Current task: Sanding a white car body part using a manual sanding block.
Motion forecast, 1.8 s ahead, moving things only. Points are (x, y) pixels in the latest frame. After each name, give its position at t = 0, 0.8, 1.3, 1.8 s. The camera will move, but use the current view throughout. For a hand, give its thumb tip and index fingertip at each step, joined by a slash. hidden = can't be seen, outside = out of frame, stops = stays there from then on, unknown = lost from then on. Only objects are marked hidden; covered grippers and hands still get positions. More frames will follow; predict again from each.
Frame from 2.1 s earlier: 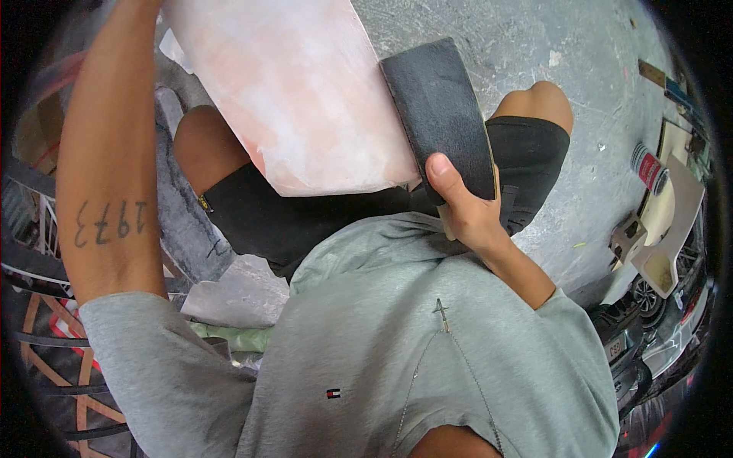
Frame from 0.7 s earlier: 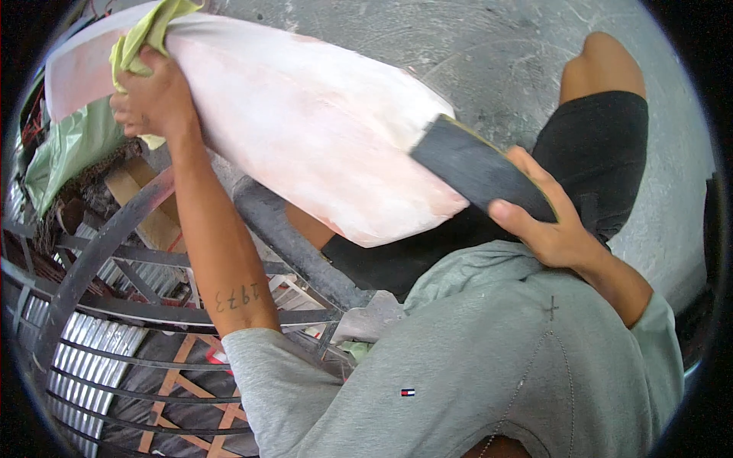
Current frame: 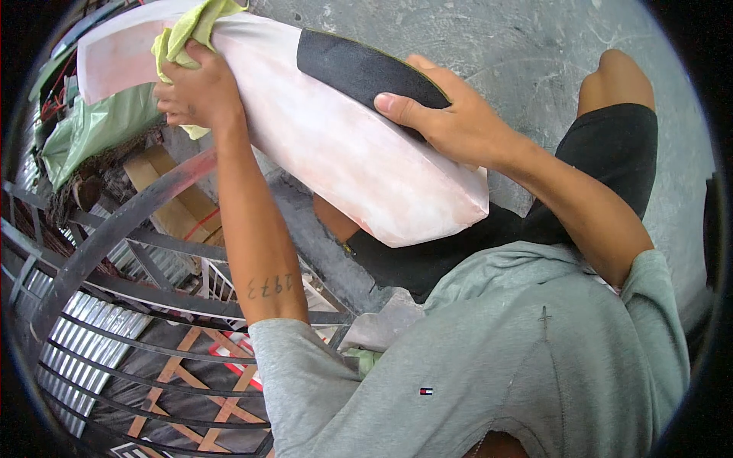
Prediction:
wooden sanding block wrapped in dark sandpaper: (369, 76) (374, 69) (357, 70) (520, 110)
right hand: (399, 119)/(408, 81) (365, 90)/(377, 73) (383, 112)/(388, 86) (534, 157)/(508, 142)

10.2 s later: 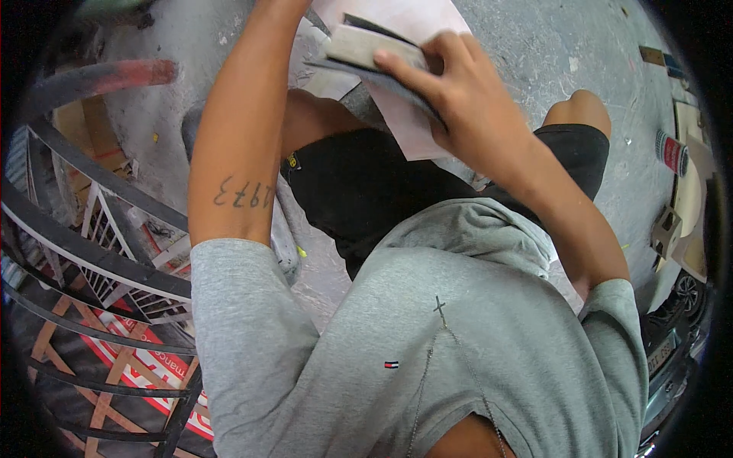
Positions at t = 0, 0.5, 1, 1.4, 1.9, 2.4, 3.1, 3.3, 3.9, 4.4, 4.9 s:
wooden sanding block wrapped in dark sandpaper: (386, 60) (401, 124) (424, 153) (380, 25) (381, 26) (386, 39) (422, 120) outside outside (393, 144) (369, 237)
right hand: (445, 121)/(394, 76) (444, 160)/(415, 118) (449, 164)/(406, 128) (434, 66)/(394, 33) (430, 61)/(383, 23) (454, 90)/(395, 50) (469, 151)/(414, 113) (383, 35)/(333, 7) outside (427, 116)/(378, 157) (393, 189)/(350, 241)

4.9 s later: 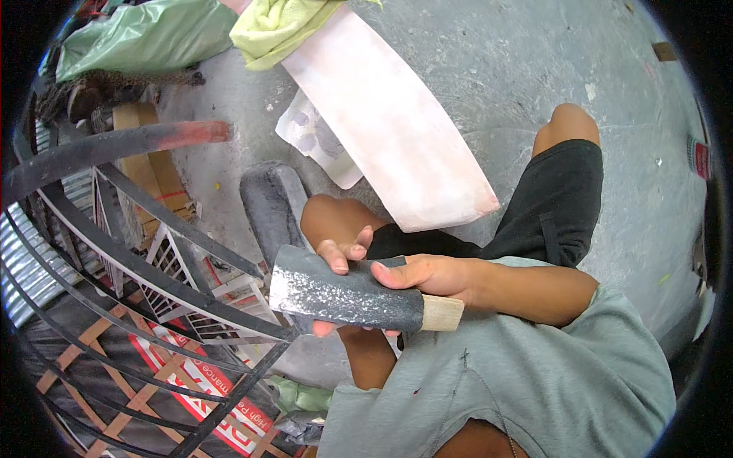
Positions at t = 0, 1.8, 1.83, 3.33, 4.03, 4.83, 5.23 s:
wooden sanding block wrapped in dark sandpaper: (361, 295) (382, 219) (379, 214) (392, 234) (372, 215) (414, 205) (411, 182)
left hand: (312, 335)/(324, 254) (357, 196)/(364, 189) (353, 189)/(360, 182) (366, 200)/(376, 203) (343, 172)/(363, 178) (375, 161)/(382, 166) (373, 155)/(384, 164)
right hand: (374, 264)/(351, 297) (339, 104)/(321, 89) (340, 104)/(321, 89) (341, 103)/(327, 87) (341, 106)/(330, 92) (357, 81)/(334, 71) (368, 65)/(341, 55)

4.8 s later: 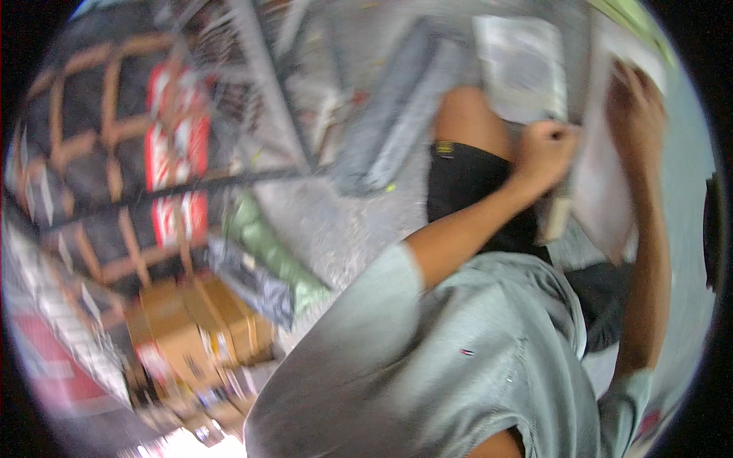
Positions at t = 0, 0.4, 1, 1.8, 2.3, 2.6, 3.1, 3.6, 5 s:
wooden sanding block wrapped in dark sandpaper: (559, 189) (572, 172) (546, 104) (507, 277) (449, 186) (428, 173) (451, 182) (511, 195) (573, 195)
left hand: (575, 131)/(566, 138) (575, 126)/(567, 138) (570, 121)/(550, 101) (554, 275)/(565, 193) (427, 141)/(458, 149) (398, 136)/(433, 142) (427, 134)/(459, 145) (498, 136)/(526, 151) (554, 139)/(556, 121)
right hand: (623, 83)/(620, 59) (623, 81)/(618, 54) (598, 74)/(597, 54) (632, 83)/(626, 58) (629, 82)/(623, 54) (631, 86)/(624, 57) (626, 94)/(623, 61) (617, 109)/(625, 76) (561, 259)/(624, 204)

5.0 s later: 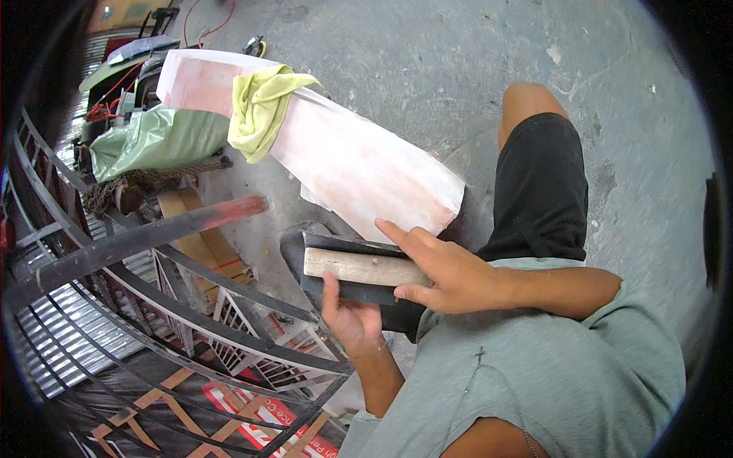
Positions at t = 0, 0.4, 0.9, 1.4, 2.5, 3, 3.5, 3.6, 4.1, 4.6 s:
wooden sanding block wrapped in dark sandpaper: (366, 270) (360, 270) (360, 265) (377, 219) (377, 283) (373, 285) (513, 140) (568, 131) (660, 93) (663, 358)
yellow-green cloth: (263, 108) (263, 108) (263, 108) (263, 108) (263, 108) (263, 108) (263, 108) (269, 92) (386, 169) (472, 322)
left hand: (325, 275)/(330, 251) (283, 299)/(306, 257) (279, 298)/(283, 258) (296, 269)/(305, 222) (369, 302)/(324, 284) (355, 297)/(321, 292) (297, 110)/(239, 104) (289, 102)/(248, 95) (408, 179)/(386, 177) (472, 335)/(456, 330)
right hand: (404, 298)/(385, 221) (400, 294)/(368, 237) (407, 272)/(377, 255) (436, 259)/(406, 220) (439, 313)/(391, 287) (400, 323)/(385, 275) (519, 175)/(524, 136) (561, 172)/(561, 143) (663, 129)/(659, 127) (659, 378)/(669, 372)

